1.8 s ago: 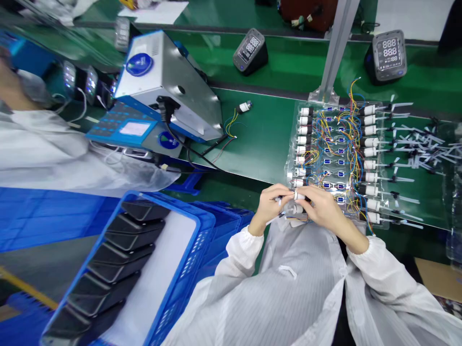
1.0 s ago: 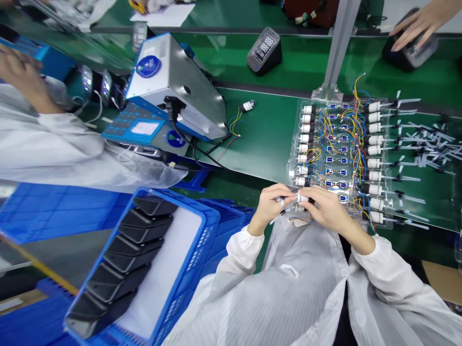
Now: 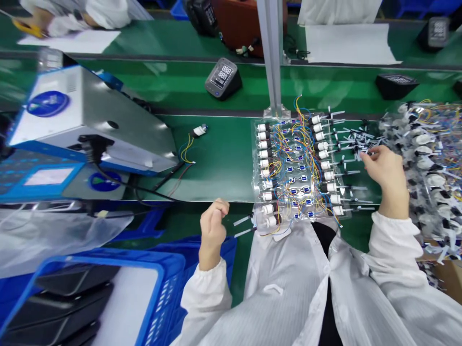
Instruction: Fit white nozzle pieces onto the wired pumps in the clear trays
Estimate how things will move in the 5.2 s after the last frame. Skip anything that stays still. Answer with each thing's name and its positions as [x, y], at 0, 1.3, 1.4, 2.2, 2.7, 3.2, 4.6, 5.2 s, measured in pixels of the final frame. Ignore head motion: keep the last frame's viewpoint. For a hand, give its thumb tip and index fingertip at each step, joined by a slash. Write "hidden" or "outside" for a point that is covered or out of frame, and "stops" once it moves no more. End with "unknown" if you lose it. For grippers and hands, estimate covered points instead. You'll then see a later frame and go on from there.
white nozzle piece with black joint: [363, 154] [246, 197] [246, 196] [249, 196] [247, 198] [250, 199] [246, 204] [250, 203]
left hand: [220, 209]/[227, 217] [249, 196]/[245, 197] [251, 198]/[248, 194] [259, 194]/[259, 191] [255, 197]/[253, 192] [259, 196]/[260, 195] [255, 202]/[256, 202] [261, 198]/[263, 201]
right hand: [362, 155]/[368, 155] [268, 198]/[264, 201] [269, 198]/[264, 200] [270, 199]/[264, 187] [265, 197]/[262, 189] [264, 199]/[260, 192] [263, 205]/[263, 199] [265, 202]/[261, 198]

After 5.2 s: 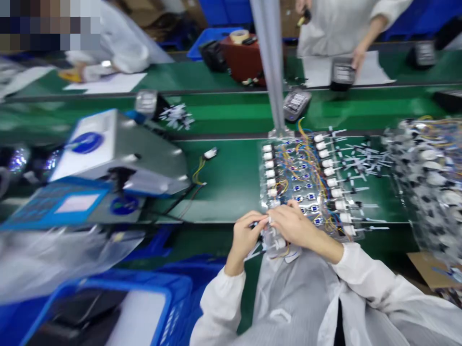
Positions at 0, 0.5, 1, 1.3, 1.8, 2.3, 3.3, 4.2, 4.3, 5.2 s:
white nozzle piece with black joint: hidden hidden hidden hidden [362, 175] [337, 180] [257, 201] [261, 201] stops
left hand: [267, 219]/[269, 221] [264, 222]/[267, 217] [264, 222]/[268, 219] [263, 218]/[266, 215] [248, 219]/[248, 204] [257, 226]/[248, 191] [259, 201]/[264, 196] [268, 201]/[268, 199] stops
right hand: [272, 223]/[267, 218] [271, 223]/[265, 217] [271, 223]/[265, 218] [272, 222]/[266, 214] [363, 177]/[363, 177] [338, 183]/[339, 183] [274, 206]/[272, 207] [275, 205]/[269, 196] [275, 206]/[270, 198] [271, 205]/[265, 199]

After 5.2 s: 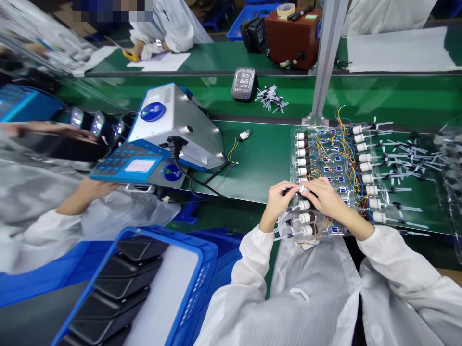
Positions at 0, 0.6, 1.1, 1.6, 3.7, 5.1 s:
white nozzle piece with black joint: hidden hidden hidden hidden [336, 88] [408, 141]
left hand: [298, 188]/[299, 189] [296, 193]/[297, 191] [298, 192]/[299, 193] [298, 198]/[300, 194] [271, 187]/[275, 199] [271, 187]/[277, 199]
right hand: [303, 193]/[297, 186] [302, 197]/[295, 188] [302, 196]/[295, 189] [305, 198]/[298, 191] [333, 68]/[335, 78] [409, 140]/[423, 135]

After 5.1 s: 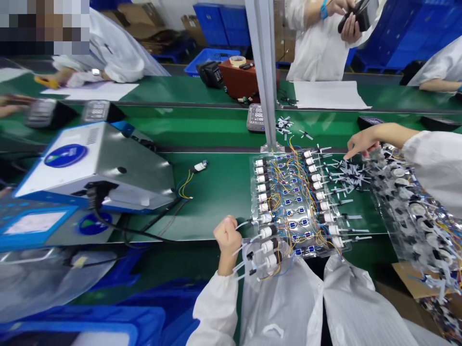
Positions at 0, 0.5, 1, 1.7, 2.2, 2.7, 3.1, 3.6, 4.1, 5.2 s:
white nozzle piece with black joint: [344, 160] [309, 134] [316, 134] [236, 182] [251, 202] [250, 204] [250, 203] [247, 205] [247, 207] [248, 210]
left hand: [227, 219]/[236, 231] [220, 217]/[230, 229] [212, 210]/[222, 222] [231, 177]/[240, 177] [254, 196]/[259, 194] [257, 201]/[257, 200] [258, 202]/[258, 201] [256, 202]/[257, 201] [256, 203]/[257, 203] [258, 206]/[257, 207]
right hand: [344, 159]/[352, 154] [309, 135]/[315, 137] [317, 135]/[321, 139] [247, 190]/[253, 192] [262, 210]/[263, 212] [266, 206]/[262, 207] [264, 204]/[262, 198] [260, 204]/[255, 196] [259, 206]/[253, 202] [259, 210]/[257, 209]

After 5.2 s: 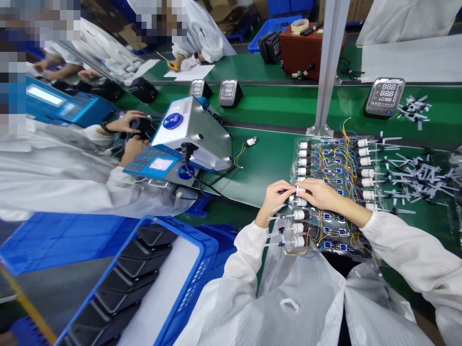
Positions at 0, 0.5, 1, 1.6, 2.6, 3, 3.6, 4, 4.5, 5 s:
white nozzle piece with black joint: hidden hidden hidden [437, 166] [305, 187] [282, 169] [288, 173] [284, 173] [285, 174] [288, 174]
left hand: [296, 190]/[295, 191] [294, 190]/[295, 189] [294, 188]/[296, 188] [294, 192]/[296, 190] [308, 195]/[315, 182] [291, 171]/[287, 169] [294, 172]/[295, 171] stops
right hand: [296, 194]/[294, 192] [297, 194]/[294, 192] [296, 193]/[294, 191] [429, 169]/[423, 171] [319, 191]/[325, 196] [304, 175]/[301, 178] [302, 176]/[302, 170] [299, 174]/[298, 170] [299, 176]/[296, 172] [300, 177]/[297, 174]

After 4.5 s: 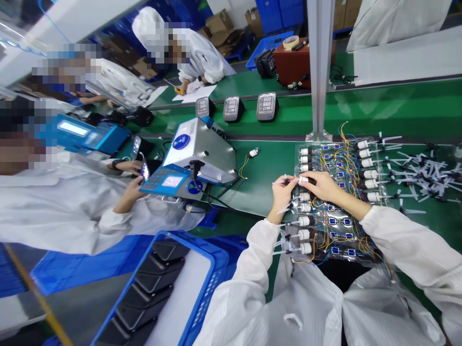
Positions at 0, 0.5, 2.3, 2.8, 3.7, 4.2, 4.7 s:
white nozzle piece with black joint: hidden hidden hidden [408, 163] [308, 176] [291, 170] [292, 173]
left hand: [298, 178]/[294, 179] [299, 180]/[297, 179] [289, 185]/[286, 182] [285, 183]/[284, 179] [308, 182]/[308, 175] [293, 164]/[293, 161] [300, 173]/[299, 168]
right hand: [301, 182]/[297, 179] [302, 183]/[299, 181] [319, 177]/[315, 167] [417, 174]/[406, 172] [308, 174]/[314, 175] [306, 174]/[300, 176] [304, 175]/[302, 167]

